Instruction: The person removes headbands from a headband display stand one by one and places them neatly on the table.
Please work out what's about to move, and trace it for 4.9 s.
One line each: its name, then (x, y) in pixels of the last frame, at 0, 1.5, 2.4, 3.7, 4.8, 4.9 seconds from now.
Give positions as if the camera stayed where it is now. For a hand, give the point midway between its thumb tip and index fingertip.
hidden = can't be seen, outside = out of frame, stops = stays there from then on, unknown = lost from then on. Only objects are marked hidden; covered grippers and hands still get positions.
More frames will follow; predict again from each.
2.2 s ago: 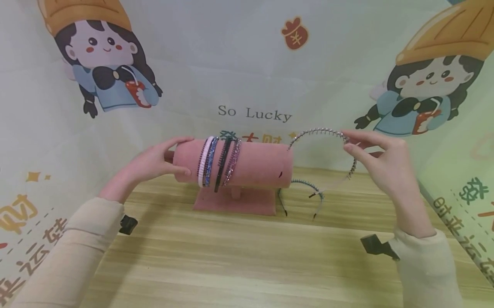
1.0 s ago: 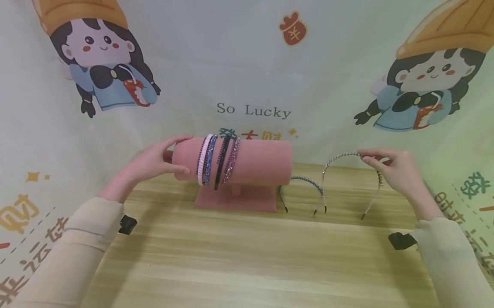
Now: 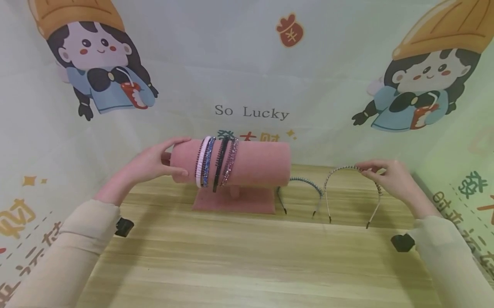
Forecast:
silver beaded toothed headband: (352, 167) (352, 169) (348, 177) (345, 183) stops
right hand: (345, 168) (343, 170) (340, 177) (337, 184) (336, 182) (336, 180)

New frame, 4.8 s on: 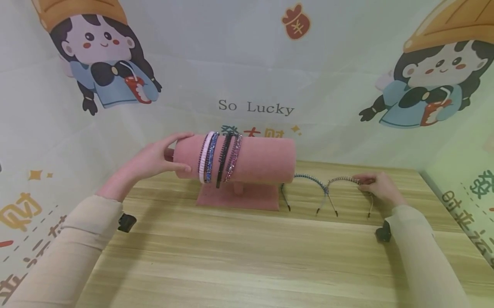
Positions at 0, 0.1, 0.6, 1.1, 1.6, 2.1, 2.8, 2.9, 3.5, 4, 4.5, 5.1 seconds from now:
black headband with pink rhinestones: (235, 156) (235, 156) (235, 156) (235, 156) (235, 156) (235, 156) (235, 156) (235, 156) (235, 156) (236, 153) (242, 152) (248, 151)
right hand: (341, 179) (342, 178) (343, 159) (334, 143) (313, 129) (285, 126) (248, 125) (243, 127) (232, 135) (229, 141) (232, 146) (239, 144)

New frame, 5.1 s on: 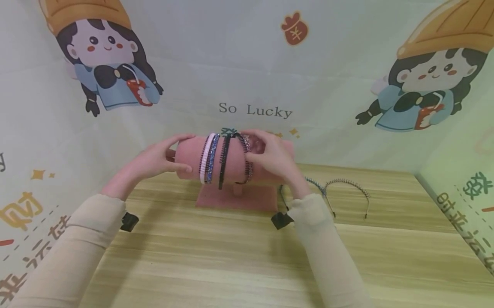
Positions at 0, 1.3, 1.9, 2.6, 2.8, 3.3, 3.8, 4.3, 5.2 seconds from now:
black headband with pink rhinestones: (248, 152) (257, 150) (265, 148) (283, 146) (290, 144) (300, 140) (305, 137) (304, 133) (306, 133)
right hand: (239, 145) (248, 150) (256, 151) (272, 149) (278, 148) (287, 145) (292, 143) (293, 142) (300, 142)

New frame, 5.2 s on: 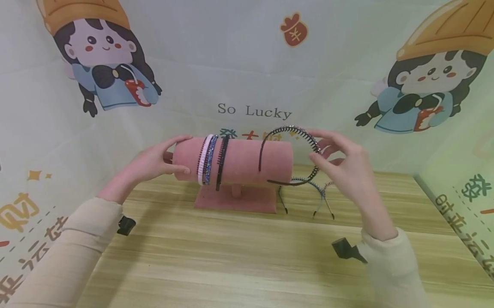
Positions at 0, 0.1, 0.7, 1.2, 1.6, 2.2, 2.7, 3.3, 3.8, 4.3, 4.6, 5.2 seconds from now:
black headband with pink rhinestones: (305, 134) (306, 135) (307, 147) (317, 155) (331, 160) (360, 161) (380, 165) (396, 170) (393, 176) (390, 183) (390, 186) (394, 189)
right hand: (299, 144) (302, 144) (306, 153) (315, 158) (325, 161) (350, 162) (367, 164) (383, 169) (380, 175) (378, 183) (379, 186) (382, 186)

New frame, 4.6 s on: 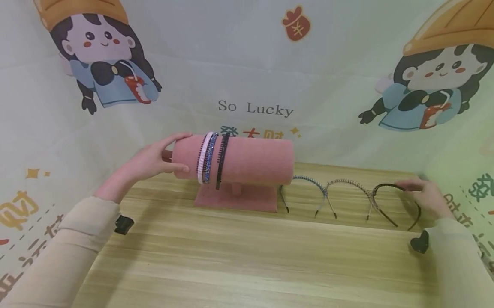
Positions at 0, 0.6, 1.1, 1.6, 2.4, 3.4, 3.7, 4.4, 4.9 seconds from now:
right hand: (383, 185) (386, 185) (382, 188) (384, 189) (386, 192) (384, 172) (379, 166) (360, 149) (332, 138)

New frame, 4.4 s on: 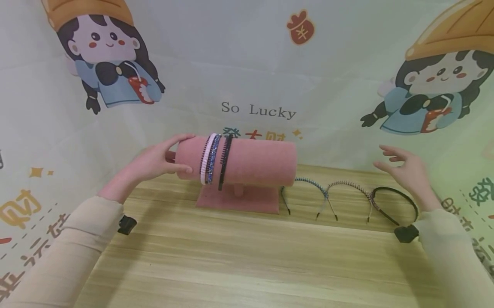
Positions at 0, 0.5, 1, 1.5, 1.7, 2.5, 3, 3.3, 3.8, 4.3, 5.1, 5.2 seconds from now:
plain black toothed headband: (225, 158) (225, 158) (225, 158) (225, 158) (225, 158) (225, 158) (226, 156) (227, 154) (238, 154) stops
right hand: (361, 152) (334, 140) (295, 128) (258, 127) (243, 127) (222, 134) (220, 142) (219, 145) (226, 147) (228, 143) stops

